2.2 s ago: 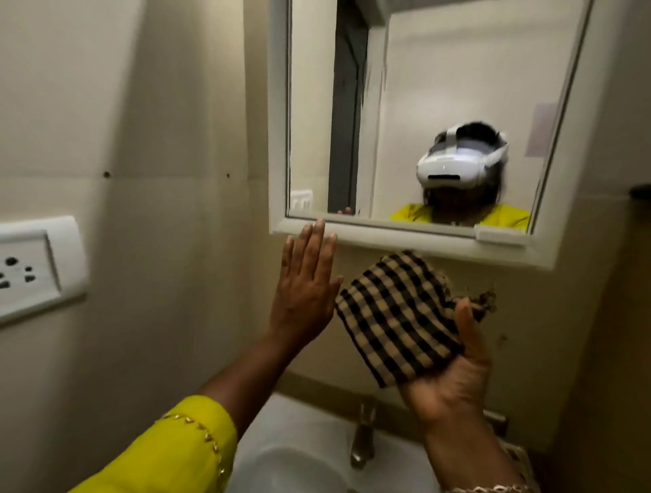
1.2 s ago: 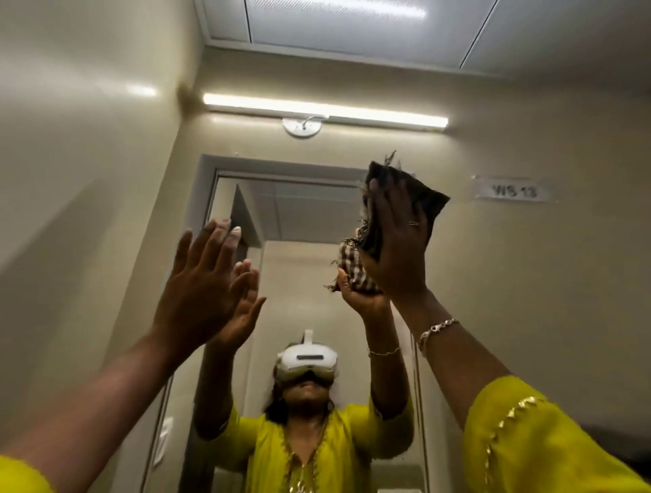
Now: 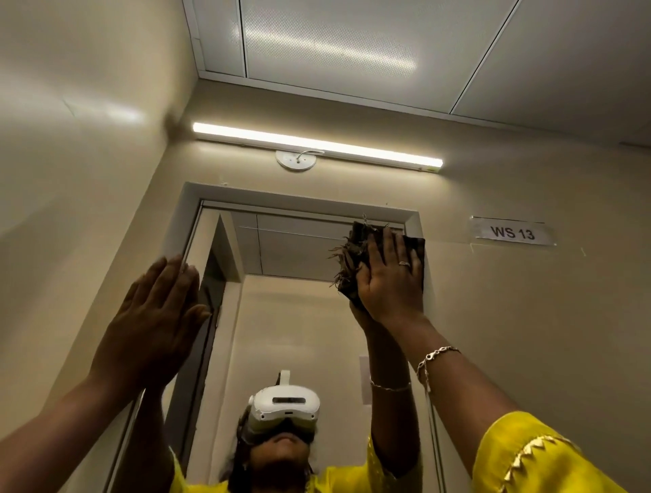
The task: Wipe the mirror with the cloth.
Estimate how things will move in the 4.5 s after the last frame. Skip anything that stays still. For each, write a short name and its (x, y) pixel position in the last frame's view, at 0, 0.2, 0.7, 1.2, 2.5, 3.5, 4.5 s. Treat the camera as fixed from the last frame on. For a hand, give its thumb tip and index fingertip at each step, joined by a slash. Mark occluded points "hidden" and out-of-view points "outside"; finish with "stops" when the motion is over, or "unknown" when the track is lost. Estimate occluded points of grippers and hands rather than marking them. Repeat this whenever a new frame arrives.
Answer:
black and beige checkered cloth: (380, 262) (382, 257) (388, 254) (302, 248) (272, 245) (387, 255) (249, 256)
left hand: (208, 301)/(186, 269) (203, 299)/(181, 267) (171, 294)/(143, 271) (172, 297)/(150, 265) (167, 292)/(153, 336) (143, 342)/(129, 393) (142, 352)/(127, 403)
right hand: (364, 262)/(371, 229) (363, 256)/(372, 223) (366, 246)/(385, 221) (276, 236)/(300, 209) (252, 243)/(253, 209) (369, 252)/(379, 223) (218, 252)/(237, 220)

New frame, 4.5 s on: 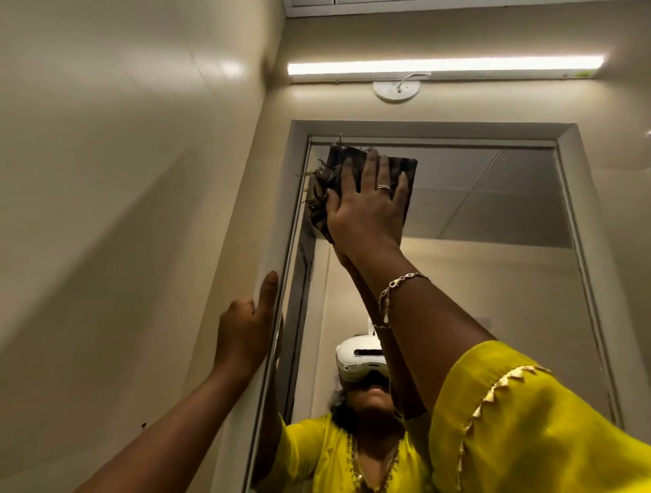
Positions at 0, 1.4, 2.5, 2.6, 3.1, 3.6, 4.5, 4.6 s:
black and beige checkered cloth: (363, 191) (463, 224) (431, 231) (399, 231) (325, 229) (363, 246) (531, 251) (538, 252)
left hand: (279, 278)/(267, 324) (273, 274)/(271, 322) (269, 274)/(269, 320) (268, 275)/(268, 322) (256, 273)/(274, 320) (264, 273)/(279, 319) (264, 272)/(252, 317) (265, 269)/(253, 316)
right hand: (333, 187)/(349, 153) (439, 227)/(441, 184) (398, 230)/(421, 193) (367, 229)/(390, 192) (294, 229)/(307, 188) (344, 250)/(346, 206) (511, 251)/(515, 208) (514, 252)/(528, 209)

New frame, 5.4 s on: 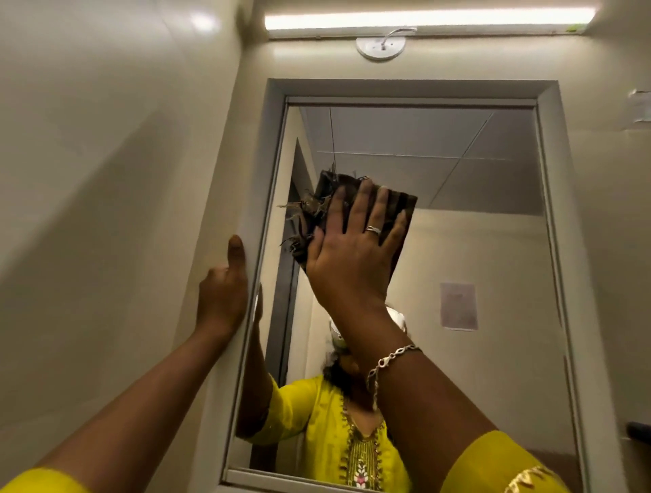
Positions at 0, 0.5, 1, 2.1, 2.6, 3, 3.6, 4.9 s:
black and beige checkered cloth: (352, 224) (302, 224) (375, 247) (465, 272) (312, 263) (305, 285) (492, 297) (302, 291)
left hand: (236, 239)/(249, 286) (233, 239)/(252, 287) (235, 238)/(250, 284) (225, 236)/(249, 270) (223, 239)/(249, 288) (233, 239)/(253, 286) (242, 239)/(247, 285) (210, 284)/(246, 291)
right hand: (320, 229)/(345, 196) (267, 230)/(282, 184) (349, 251)/(356, 209) (434, 272)/(461, 235) (280, 269)/(299, 226) (280, 295)/(288, 248) (467, 301)/(470, 251) (271, 296)/(290, 250)

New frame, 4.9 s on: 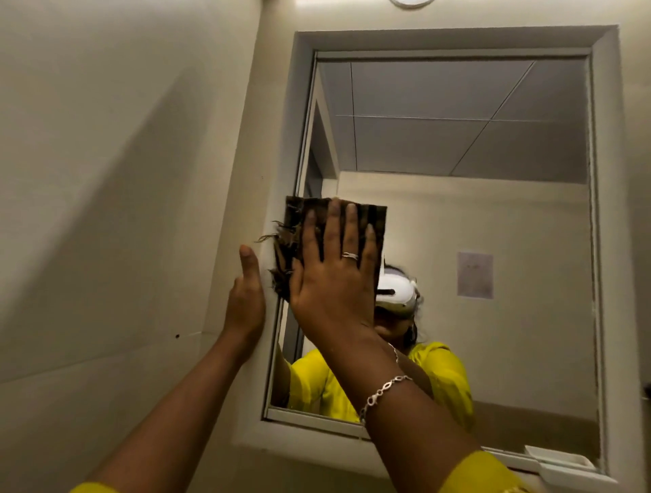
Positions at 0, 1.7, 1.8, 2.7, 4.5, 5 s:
black and beige checkered cloth: (332, 252) (569, 304) (561, 308) (329, 301) (555, 363) (409, 349)
right hand: (302, 256)/(319, 212) (533, 302)/(558, 254) (523, 305)/(549, 257) (298, 314)/(311, 263) (511, 356)/(543, 316) (361, 360)/(385, 301)

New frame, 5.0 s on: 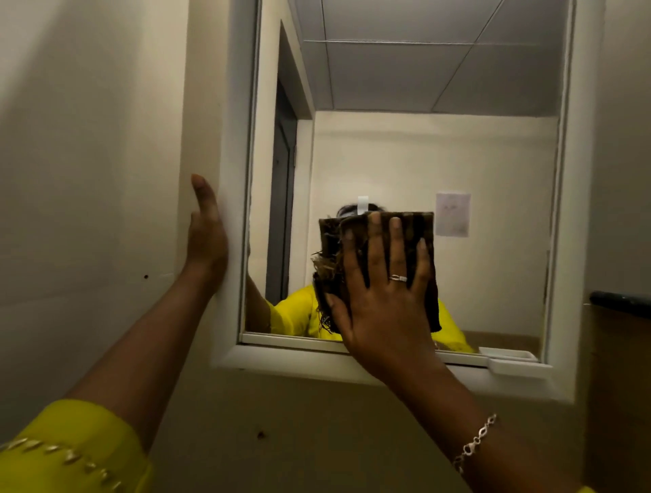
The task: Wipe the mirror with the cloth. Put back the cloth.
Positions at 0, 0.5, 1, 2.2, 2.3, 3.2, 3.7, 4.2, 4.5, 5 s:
black and beige checkered cloth: (377, 270) (302, 276) (293, 310) (506, 343) (514, 345) (590, 364) (647, 335) outside outside outside
left hand: (203, 172)/(219, 192) (196, 173)/(212, 178) (217, 177)/(228, 212) (352, 254)/(304, 210) (406, 287)/(376, 235) (465, 323)/(439, 269) (467, 325)/(441, 272) outside/(609, 287) outside outside
right hand: (331, 283)/(353, 226) (272, 336)/(260, 264) (285, 353)/(250, 316) (513, 379)/(449, 351) (521, 381)/(456, 352) (584, 399)/(542, 343) (637, 307)/(601, 308) outside outside outside

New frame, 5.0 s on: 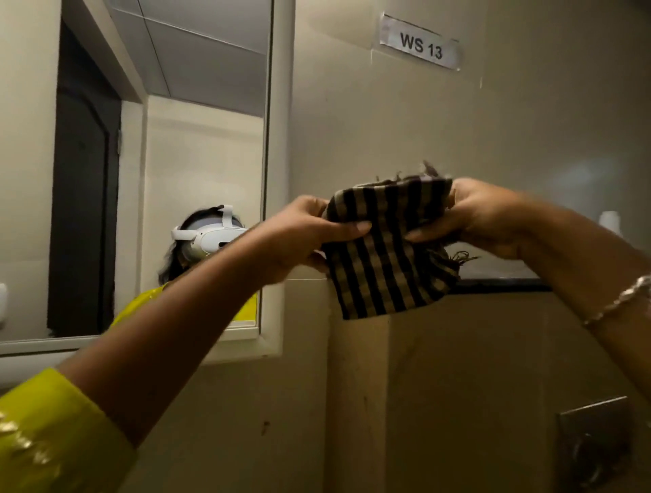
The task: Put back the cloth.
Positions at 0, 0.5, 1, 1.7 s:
black and beige checkered cloth: (392, 247) (407, 208) (426, 264) (427, 272)
left hand: (364, 233)/(365, 232) (385, 208)/(387, 206) (412, 267)/(397, 268) (425, 268)/(402, 282)
right hand: (413, 244)/(398, 229) (421, 204)/(416, 196) (434, 264)/(421, 262) (423, 264)/(425, 273)

